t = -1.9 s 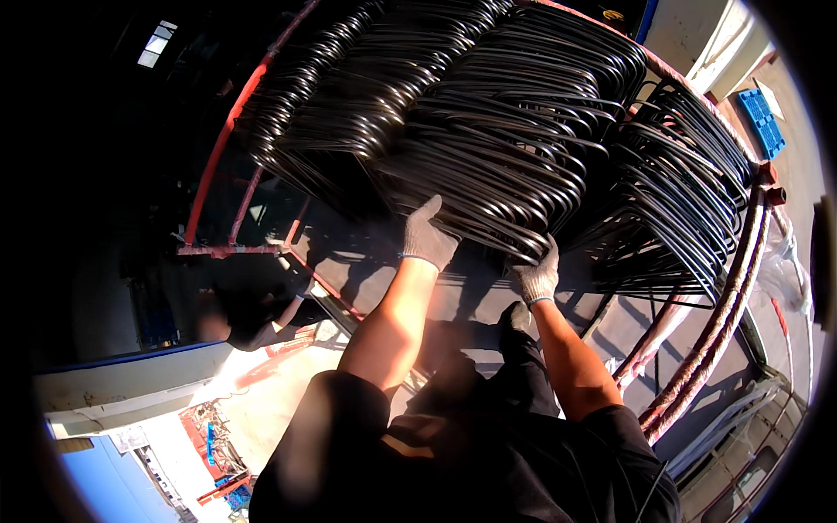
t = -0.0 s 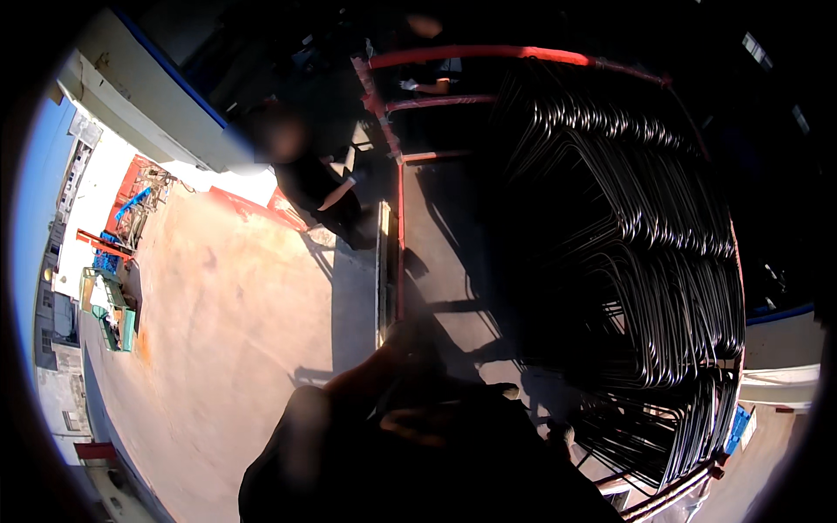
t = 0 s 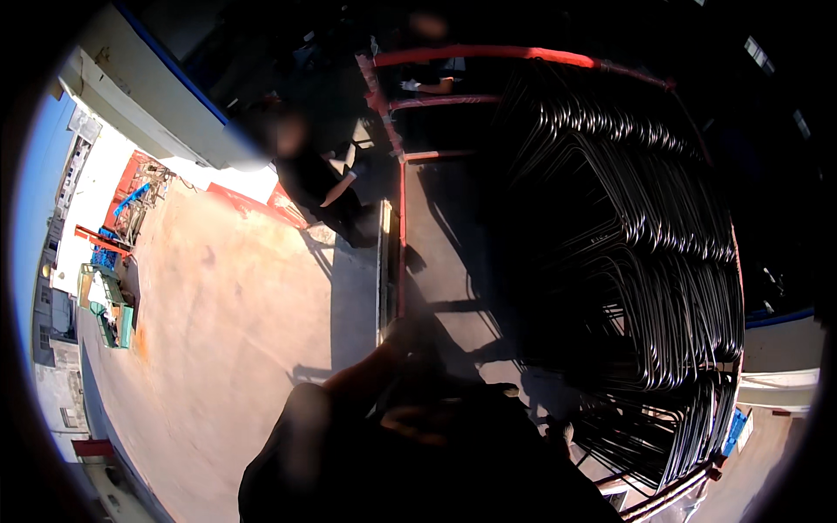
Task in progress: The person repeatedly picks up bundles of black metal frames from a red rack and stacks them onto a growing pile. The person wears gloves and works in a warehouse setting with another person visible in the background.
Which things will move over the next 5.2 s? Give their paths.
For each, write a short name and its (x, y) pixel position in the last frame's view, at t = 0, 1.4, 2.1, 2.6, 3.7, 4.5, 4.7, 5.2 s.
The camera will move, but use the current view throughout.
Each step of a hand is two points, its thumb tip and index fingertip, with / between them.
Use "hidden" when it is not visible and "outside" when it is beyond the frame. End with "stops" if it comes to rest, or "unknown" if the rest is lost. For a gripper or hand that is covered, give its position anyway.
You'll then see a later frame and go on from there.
bundle of black metal frames: hidden hidden (277, 153) (262, 176) (397, 248) (542, 385) (544, 404) (557, 452)
left hand: (414, 317)/(417, 322) (314, 210)/(322, 210) (252, 156)/(253, 161) (245, 156)/(266, 171) (375, 181)/(434, 161) (603, 380)/(631, 348) (586, 409)/(615, 385) (571, 474)/(593, 459)
right hand: (542, 417)/(550, 416) (522, 375)/(529, 372) (457, 317)/(462, 308) (294, 230)/(308, 216) (381, 352)/(397, 286) (513, 408)/(571, 418) (506, 425)/(563, 437) (511, 475)/(543, 473)

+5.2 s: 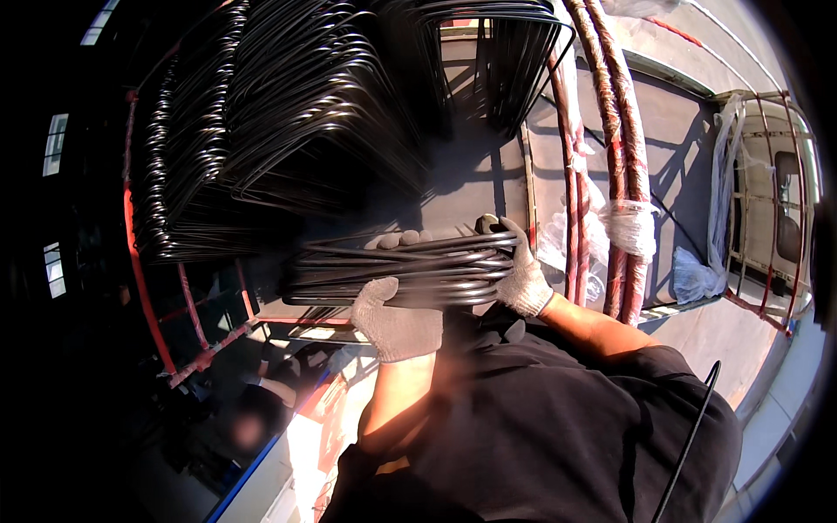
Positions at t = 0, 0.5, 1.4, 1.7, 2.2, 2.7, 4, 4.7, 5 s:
bundle of black metal frames: (399, 272) (477, 141) (485, 44) (477, 48) (477, 48) hidden hidden hidden hidden
bundle of black metal frames: hidden hidden hidden hidden hidden (243, 409) (258, 450) (280, 445) (317, 412)
left hand: (395, 288)/(384, 242) (482, 138)/(481, 110) (489, 111)/(482, 109) (397, 237)/(400, 239) (326, 317)/(329, 315) (301, 410)/(305, 415) (247, 442)/(239, 439) (269, 458)/(258, 452) (304, 424)/(293, 414)
right hand: (476, 289)/(498, 227) (538, 182)/(563, 140) (537, 71)/(572, 60) (513, 128)/(532, 108) (421, 215)/(422, 211) (348, 307)/(348, 302) (339, 320)/(339, 314) (274, 369)/(293, 389) (333, 299)/(324, 329)

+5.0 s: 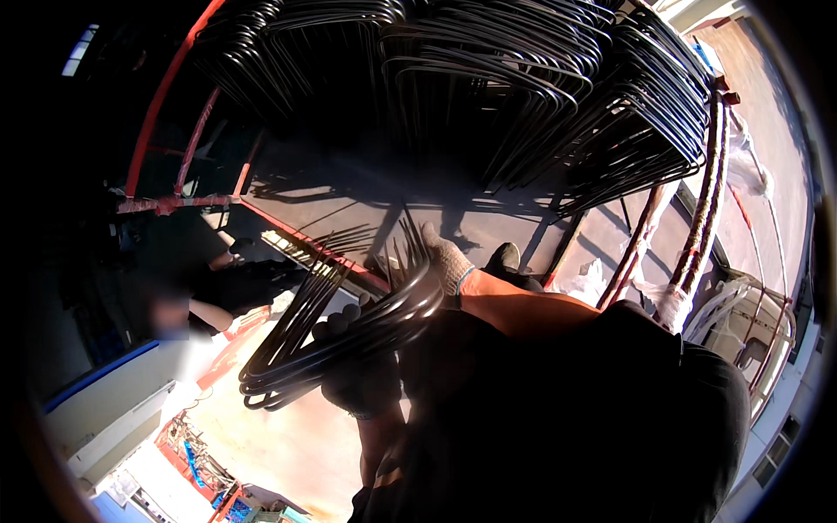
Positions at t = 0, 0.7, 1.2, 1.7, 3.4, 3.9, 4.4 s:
bundle of black metal frames: (347, 337) (567, 253) (615, 168) (628, 149) (626, 128) hidden hidden
left hand: (332, 347)/(330, 327) (606, 273)/(608, 238) (663, 187)/(660, 161) (660, 168)/(665, 154) (329, 275)/(331, 275) (261, 305)/(262, 300) (261, 305)/(257, 300)
right hand: (430, 221)/(391, 246) (602, 254)/(596, 252) (619, 201)/(614, 192) (635, 176)/(637, 170) (514, 204)/(519, 195) (398, 163)/(398, 177) (342, 189)/(347, 203)

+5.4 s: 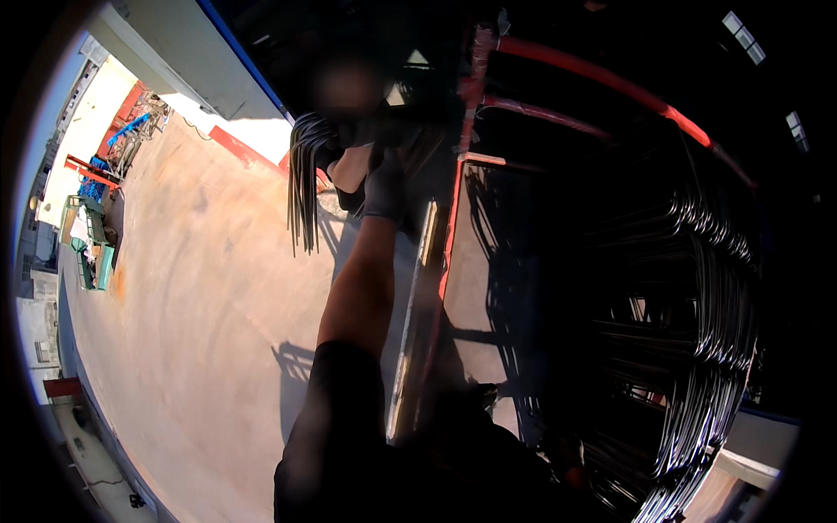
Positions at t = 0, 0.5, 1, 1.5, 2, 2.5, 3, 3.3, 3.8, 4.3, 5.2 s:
bundle of black metal frames: (353, 141) (400, 135) (455, 184) (505, 396) outside outside (614, 506) (614, 506) (631, 504) (634, 512) (624, 515)
left hand: (397, 156)/(396, 149) (488, 124)/(484, 110) (423, 190)/(429, 145) (510, 430)/(531, 368) outside outside outside (596, 509)/(595, 507) (659, 407)/(640, 406) (677, 423)/(663, 412) (539, 375)/(531, 376)
right hand: (556, 426)/(547, 427) (558, 441)/(550, 444) (559, 429)/(553, 428) (575, 368)/(510, 367) (572, 481)/(566, 480) outside (590, 519)/(595, 511) outside (631, 494)/(635, 483) (634, 503)/(633, 493) (567, 488)/(563, 487)

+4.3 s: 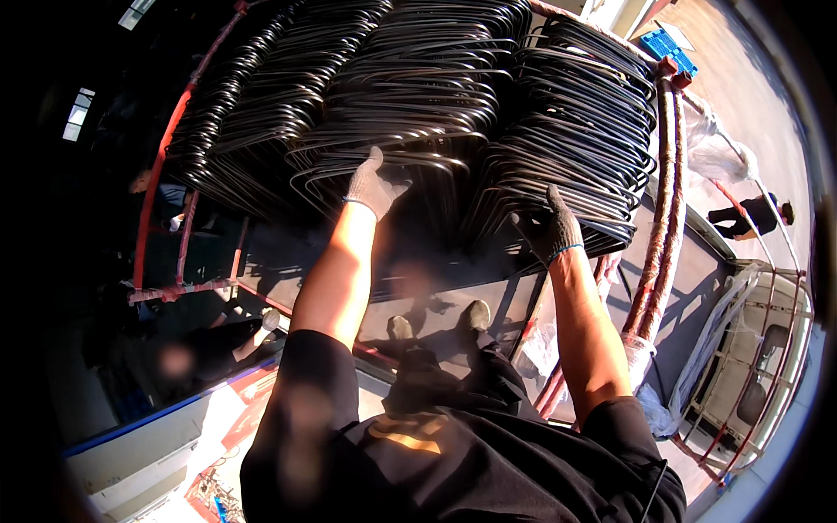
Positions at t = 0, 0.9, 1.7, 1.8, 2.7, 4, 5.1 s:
bundle of black metal frames: (560, 196) (558, 216) hidden hidden hidden hidden hidden
bundle of black metal frames: hidden hidden hidden hidden (192, 394) (242, 444) (364, 255)
left hand: (380, 145)/(393, 152) (298, 318)/(314, 316) (227, 383)/(231, 381) (225, 383)/(228, 381) (197, 365)/(194, 362) (192, 435)/(194, 433) (359, 259)/(355, 239)
right hand: (551, 189)/(531, 190) (463, 301)/(459, 306) (298, 320)/(303, 323) (298, 321)/(302, 325) (268, 341)/(273, 341) (242, 348)/(254, 372) (424, 246)/(415, 236)

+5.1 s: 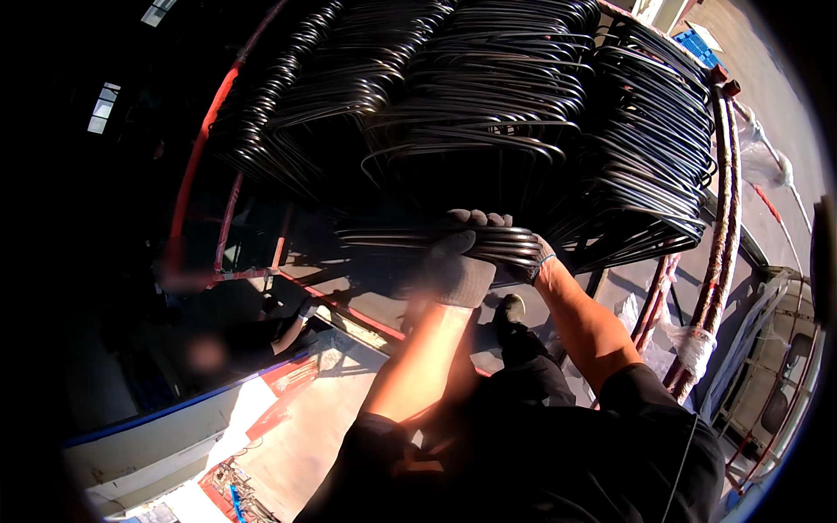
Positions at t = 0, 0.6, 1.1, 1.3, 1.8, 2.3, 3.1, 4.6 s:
bundle of black metal frames: (442, 242) (462, 148) (464, 144) (460, 131) (463, 136) (463, 136) (463, 136) hidden
left hand: (471, 240)/(465, 218) (467, 145)/(482, 143) (444, 148)/(460, 146) (446, 161)/(454, 166) (389, 241)/(393, 243) (349, 298)/(353, 305) (343, 349)/(346, 348) (231, 359)/(233, 353)
right hand: (504, 234)/(494, 223) (529, 191)/(514, 199) (483, 186)/(477, 136) (479, 140)/(465, 99) (484, 142)/(475, 102) (453, 165)/(450, 120) (425, 303)/(407, 273) (424, 329)/(419, 312)

